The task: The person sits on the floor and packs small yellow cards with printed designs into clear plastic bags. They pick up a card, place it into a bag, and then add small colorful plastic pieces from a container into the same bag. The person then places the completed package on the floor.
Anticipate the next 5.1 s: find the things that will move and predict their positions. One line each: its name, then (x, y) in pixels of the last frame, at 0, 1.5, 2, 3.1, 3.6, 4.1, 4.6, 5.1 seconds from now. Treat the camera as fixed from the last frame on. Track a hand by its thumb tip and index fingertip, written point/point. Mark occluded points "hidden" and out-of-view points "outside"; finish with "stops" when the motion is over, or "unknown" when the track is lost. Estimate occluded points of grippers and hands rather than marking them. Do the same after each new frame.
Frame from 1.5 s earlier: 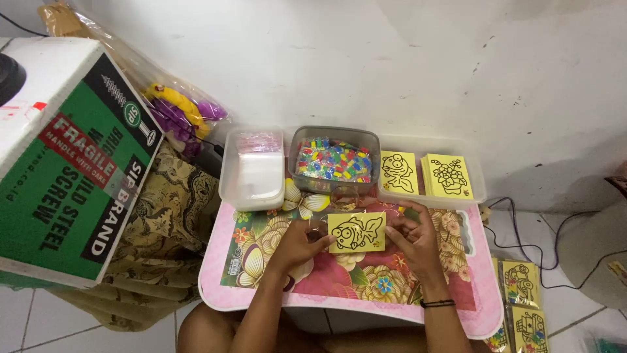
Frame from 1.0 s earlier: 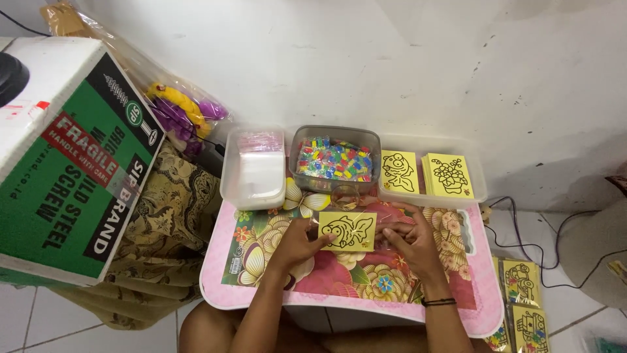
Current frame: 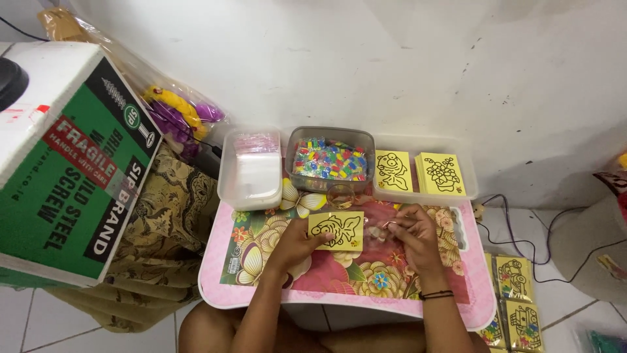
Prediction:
yellow card with fish drawing: (336, 231) (321, 222) (320, 222) (316, 237) (318, 239) (322, 248) (327, 253) (327, 256)
clear plastic bag: (349, 231) (329, 223) (330, 223) (325, 237) (331, 238) (335, 248) (337, 254) (338, 258)
small packet of colorful pieces: hidden hidden hidden (367, 184) (380, 234) (347, 240) (331, 242) (327, 245)
left hand: (327, 237)/(329, 234) (313, 225)/(318, 219) (313, 226)/(316, 220) (309, 245)/(313, 240) (312, 246)/(314, 245) (319, 252)/(310, 259) (320, 257)/(311, 264) (319, 251)/(312, 262)
right hand: (391, 227)/(399, 216) (353, 160)/(344, 151) (352, 170)/(352, 162) (381, 183)/(379, 181) (390, 241)/(387, 232) (360, 246)/(370, 230) (341, 242)/(350, 235) (345, 251)/(346, 242)

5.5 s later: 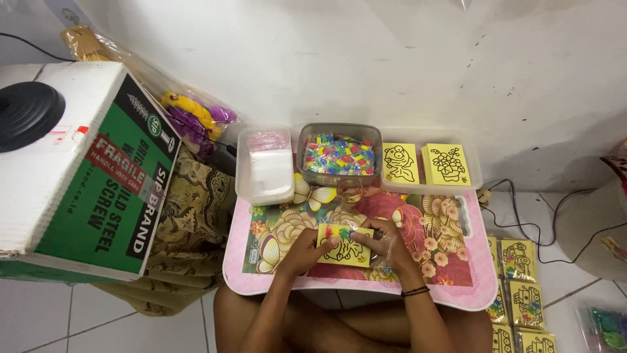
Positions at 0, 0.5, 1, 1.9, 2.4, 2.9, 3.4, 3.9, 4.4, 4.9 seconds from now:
yellow card with fish drawing: (345, 245) (345, 243) (341, 239) (303, 217) (305, 217) (305, 220) (315, 223) stops
clear plastic bag: (354, 246) (355, 244) (350, 239) (311, 210) (315, 210) (315, 213) (324, 217) stops
small packet of colorful pieces: (339, 233) (338, 231) (332, 225) (291, 206) (293, 206) (292, 209) (302, 211) stops
left hand: (336, 240)/(330, 253) (334, 235)/(329, 253) (326, 229)/(325, 243) (279, 213)/(293, 215) (281, 215)/(293, 216) (281, 216)/(296, 218) (292, 217)/(303, 221) (311, 228)/(308, 221) (316, 233)/(311, 224) (318, 233)/(311, 223)
right hand: (350, 236)/(358, 237) (350, 233)/(359, 240) (358, 223)/(357, 227) (358, 205)/(350, 201) (354, 205)/(353, 204) (378, 196)/(371, 192) (353, 216)/(347, 209) (344, 223)/(345, 218) (338, 227)/(338, 223) (348, 229)/(353, 232)

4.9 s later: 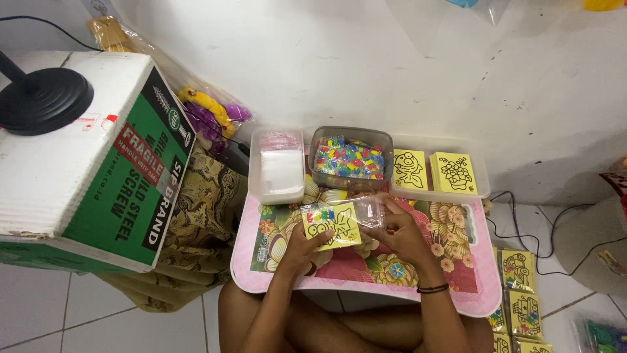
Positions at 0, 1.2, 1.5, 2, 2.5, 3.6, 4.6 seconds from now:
right hand: (365, 233)/(370, 236) (384, 214)/(357, 228) (385, 216)/(359, 229) (381, 217)/(356, 229) (373, 222)/(354, 229) (369, 213)/(352, 225) (368, 220)/(355, 220)

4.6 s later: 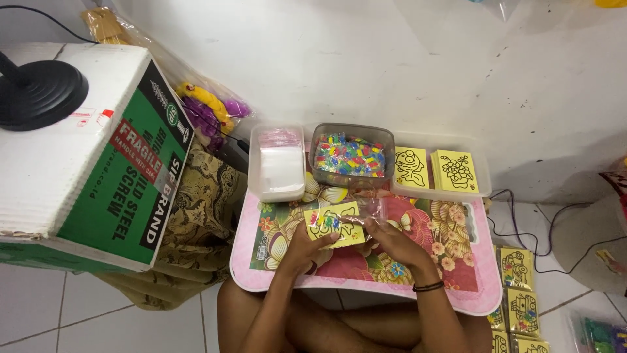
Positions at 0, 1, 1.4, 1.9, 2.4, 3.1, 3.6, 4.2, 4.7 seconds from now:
yellow card with fish drawing: (335, 225) (326, 216) (321, 213) (366, 232) (370, 250) stops
clear plastic bag: (345, 222) (336, 211) (330, 208) (370, 223) (371, 238) (368, 240) (365, 249) stops
small packet of colorful pieces: (325, 223) (316, 213) (310, 210) (357, 237) (360, 255) stops
left hand: (338, 238)/(329, 225) (330, 231)/(322, 218) (325, 228)/(316, 215) (328, 227)/(339, 221) (352, 231)/(345, 209) (349, 226)/(348, 213) (346, 231)/(347, 222) (347, 226)/(349, 228) (349, 233)/(346, 219)
right hand: (369, 220)/(356, 219) (381, 213)/(368, 212) (359, 224)/(369, 195) (387, 215)/(407, 187) (387, 230)/(405, 194) (387, 233)/(394, 205) (383, 235)/(380, 225) (384, 232)/(381, 226) (387, 228)/(381, 226)

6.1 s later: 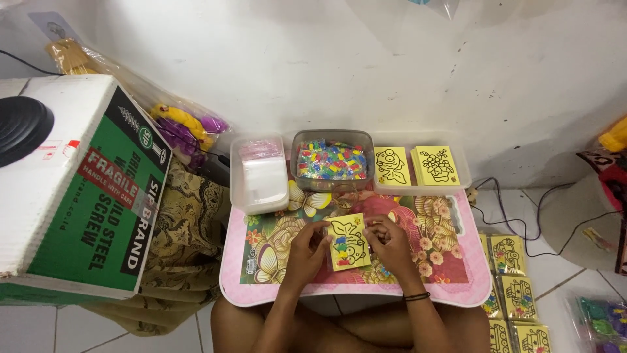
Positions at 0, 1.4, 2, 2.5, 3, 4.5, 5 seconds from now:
yellow card with fish drawing: (348, 241) (494, 260) (515, 242) (487, 243) (482, 246) hidden hidden
clear plastic bag: (348, 241) (494, 260) (515, 242) (487, 243) (482, 246) hidden hidden
small packet of colorful pieces: (341, 249) (486, 262) (508, 247) (481, 247) (477, 251) hidden hidden
left hand: (330, 239)/(331, 226) (338, 241)/(336, 228) (326, 241)/(325, 229) (320, 241)/(317, 231) (329, 238)/(326, 226) (270, 181)/(271, 180) (274, 194)/(264, 187)
right hand: (366, 231)/(364, 222) (511, 270)/(507, 256) (529, 248)/(526, 240) (498, 246)/(492, 239) (490, 261)/(488, 240) (359, 232)/(363, 227) (361, 234)/(363, 230)

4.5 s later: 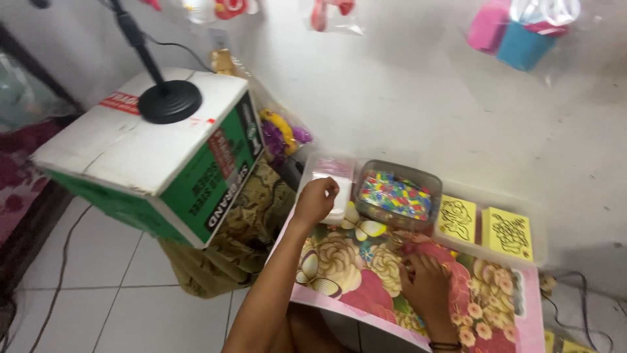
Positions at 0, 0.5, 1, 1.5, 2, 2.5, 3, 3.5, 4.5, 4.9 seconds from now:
clear plastic bag: hidden (329, 185) (341, 189) (427, 260) (410, 284) (409, 280) (412, 271) (417, 269) (411, 263) (413, 269)
left hand: (334, 192)/(335, 192) (332, 208)/(325, 200) (347, 184)/(343, 182) (409, 299)/(431, 296) (403, 274)/(396, 250) (385, 254)/(390, 256) (397, 260)/(398, 263) (394, 264)/(395, 265) stops
right hand: (401, 268)/(406, 265) (402, 271)/(405, 269) (404, 268)/(406, 269) (436, 273)/(431, 259) (443, 267)/(445, 261) (450, 266)/(453, 262) (436, 270)/(450, 257) (435, 268)/(450, 256) (451, 270)/(443, 253) (451, 267)/(437, 268)

